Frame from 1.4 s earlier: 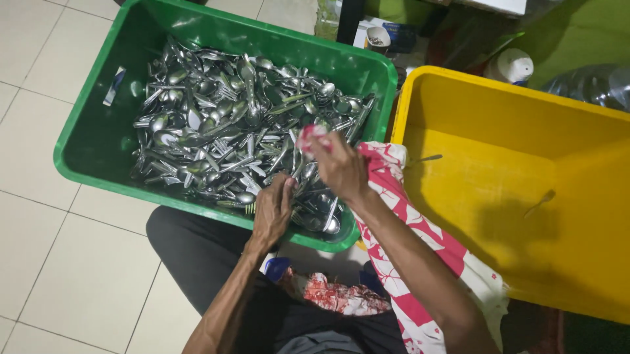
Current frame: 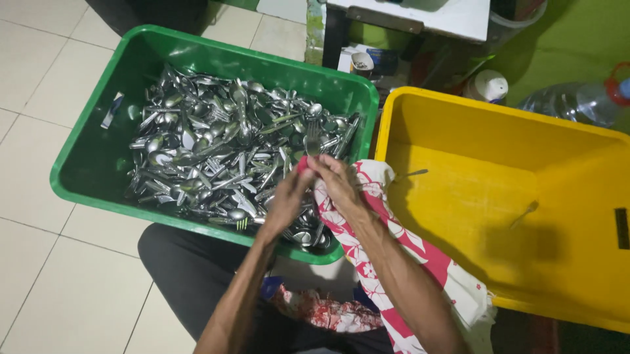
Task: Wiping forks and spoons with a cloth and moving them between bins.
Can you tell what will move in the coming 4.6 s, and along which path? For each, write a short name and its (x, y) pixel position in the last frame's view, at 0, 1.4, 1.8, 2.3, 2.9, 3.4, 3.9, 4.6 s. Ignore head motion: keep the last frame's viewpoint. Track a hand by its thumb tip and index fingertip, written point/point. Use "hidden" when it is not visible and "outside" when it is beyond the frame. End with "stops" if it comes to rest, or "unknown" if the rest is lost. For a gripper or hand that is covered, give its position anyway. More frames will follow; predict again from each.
steel fork: (312, 152) (261, 126) (300, 177) (296, 170) (298, 170) (328, 146) (307, 152) (246, 141)
left hand: (312, 167)/(308, 160) (258, 141)/(274, 148) (296, 182)/(304, 201) (288, 188)/(299, 194) (289, 189)/(308, 191) (312, 184)/(317, 180) (291, 184)/(296, 182) (244, 136)/(270, 137)
right hand: (305, 157)/(306, 162) (311, 169)/(304, 167) (303, 162)/(300, 157) (315, 159)/(312, 159) (334, 152)/(330, 147) (322, 152)/(317, 159) (304, 160)/(303, 166) (309, 162)/(302, 167)

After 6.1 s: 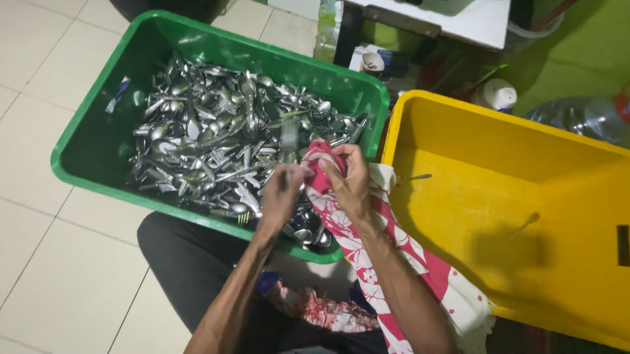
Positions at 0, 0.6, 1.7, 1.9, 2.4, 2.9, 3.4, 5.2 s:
red and white floral cloth: (379, 231) (371, 243) (369, 237) (397, 239) (369, 246) (388, 240) (389, 242) (394, 248)
steel fork: (289, 149) (296, 147) (310, 177) (306, 183) (312, 168) (300, 173) (274, 171) (424, 219)
left hand: (296, 172)/(301, 176) (306, 169)/(313, 172) (295, 194)/(310, 202) (299, 194)/(307, 199) (307, 197)/(319, 201) (297, 162)/(304, 153) (258, 143)/(282, 134) (371, 182)/(375, 173)
right hand: (323, 161)/(332, 151) (343, 205)/(338, 195) (356, 143)/(354, 136) (326, 168)/(326, 162) (329, 158)/(319, 162) (303, 189)/(310, 203) (289, 197)/(290, 177) (347, 184)/(321, 179)

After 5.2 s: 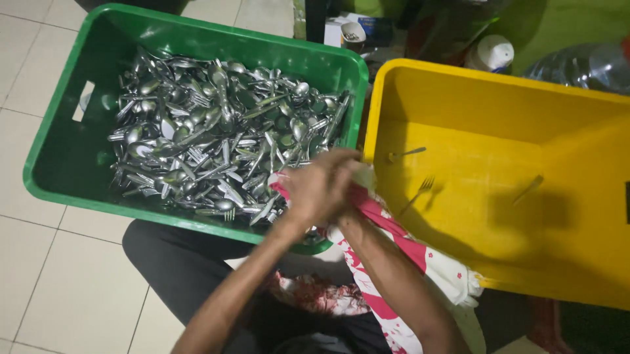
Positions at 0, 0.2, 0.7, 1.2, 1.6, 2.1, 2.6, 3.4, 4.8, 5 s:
red and white floral cloth: (384, 231) (387, 234) (375, 225) (379, 224) (373, 222) (371, 222) (350, 228) (347, 224) (370, 222) (371, 221)
steel spoon: hidden hidden hidden (224, 130) (267, 161) (270, 167) (266, 153) (279, 128) (283, 166) (285, 156)
left hand: (352, 166)/(356, 156) (273, 126)/(270, 124) (266, 116)/(266, 113) (238, 130)/(233, 122) (260, 169)/(262, 170) (265, 175)/(266, 173) (246, 172)/(249, 171) (292, 208)/(273, 186) (286, 174)/(293, 181) (280, 168)/(291, 179)
right hand: (330, 169)/(302, 167) (289, 188)/(287, 192) (285, 187)/(284, 190) (286, 179)/(281, 176) (284, 156)/(284, 150) (285, 153)/(290, 150) (307, 131)/(308, 127) (308, 140)/(312, 138) (291, 155)/(288, 146) (299, 149)/(300, 140)

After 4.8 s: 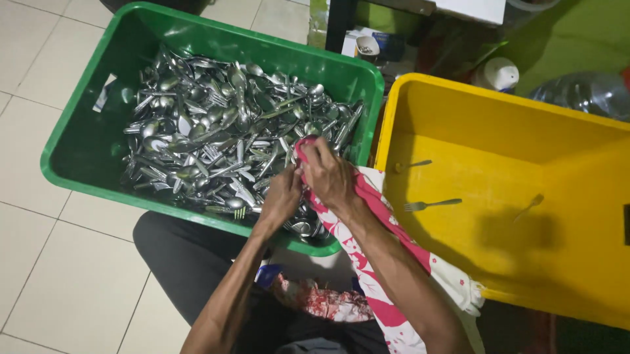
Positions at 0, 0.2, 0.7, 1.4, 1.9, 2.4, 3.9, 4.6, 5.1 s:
red and white floral cloth: (379, 226) (380, 225) (354, 231) (382, 229) (353, 229) (345, 233) (377, 225) (347, 232) (353, 233)
steel spoon: (297, 165) (301, 156) (299, 167) (293, 170) (289, 172) (264, 162) (286, 172) (298, 181) (301, 171)
left hand: (302, 173)/(306, 181) (296, 167)/(305, 179) (277, 171)/(291, 179) (291, 184)/(293, 188) (279, 190)/(280, 193) (285, 166)/(292, 162) (293, 187)/(283, 166) (304, 194)/(301, 177) (290, 187)/(295, 195)
right hand: (306, 155)/(304, 147) (314, 150)/(316, 142) (327, 144)/(330, 135) (294, 169)/(287, 161) (308, 149)/(304, 147) (294, 158)/(294, 158) (300, 172)/(292, 164) (316, 149)/(322, 158) (323, 154)/(317, 131)

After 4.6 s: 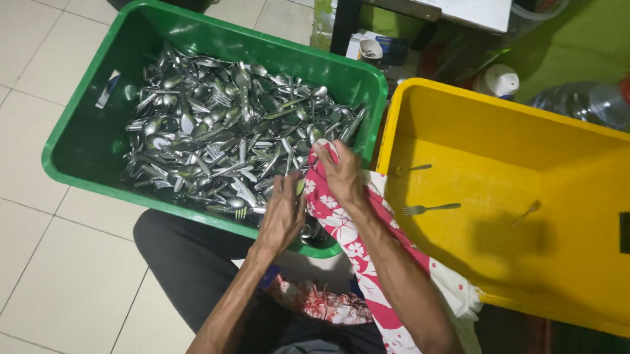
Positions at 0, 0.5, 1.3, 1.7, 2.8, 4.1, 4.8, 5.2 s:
red and white floral cloth: (349, 231) (356, 232) (376, 224) (380, 223) (373, 229) (384, 232) (375, 234) (376, 230)
steel spoon: (301, 180) (305, 169) (334, 146) (356, 141) (300, 166) (356, 147) (411, 184) (411, 184)
left hand: (307, 192)/(304, 176) (294, 184)/(299, 193) (289, 160)/(303, 154) (326, 213)/(332, 201) (291, 149)/(302, 133) (349, 125)/(347, 113) (288, 139)/(286, 133) (261, 127)/(250, 124)
right hand: (320, 149)/(326, 158) (327, 153)/(321, 130) (319, 153)/(323, 173) (341, 138)/(337, 159) (316, 150)/(313, 145) (287, 212)/(300, 211) (299, 213)/(302, 212) (293, 193)/(292, 189)

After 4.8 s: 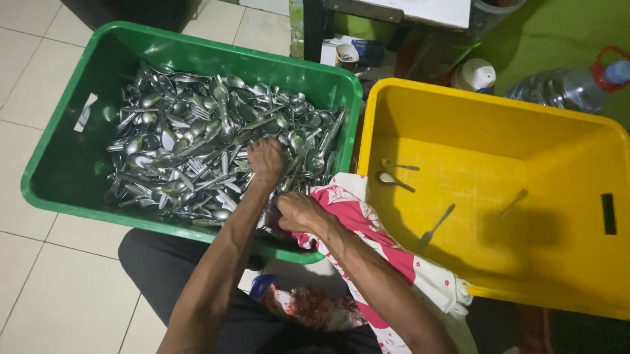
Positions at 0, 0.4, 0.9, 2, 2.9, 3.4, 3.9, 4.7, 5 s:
red and white floral cloth: (364, 236) (362, 232) (341, 240) (363, 229) (341, 240) (337, 237) (340, 245) (360, 229) (360, 226)
steel spoon: hidden (246, 131) (265, 164) (268, 173) (273, 184) (267, 178) (265, 170) (275, 159) (279, 190)
left hand: (272, 148)/(270, 142) (241, 139)/(230, 137) (251, 181)/(251, 180) (260, 183)/(261, 183) (266, 179)/(266, 175) (258, 171)/(261, 165) (254, 153)/(254, 152) (259, 145)/(285, 138) (272, 172)/(284, 164)
right hand: (287, 221)/(290, 219) (278, 202)/(277, 198) (295, 163)/(302, 152) (282, 168)/(283, 166) (279, 187)/(281, 168) (278, 191)/(277, 181) (276, 190)/(276, 180) (272, 176)/(268, 175) (281, 162)/(282, 159)

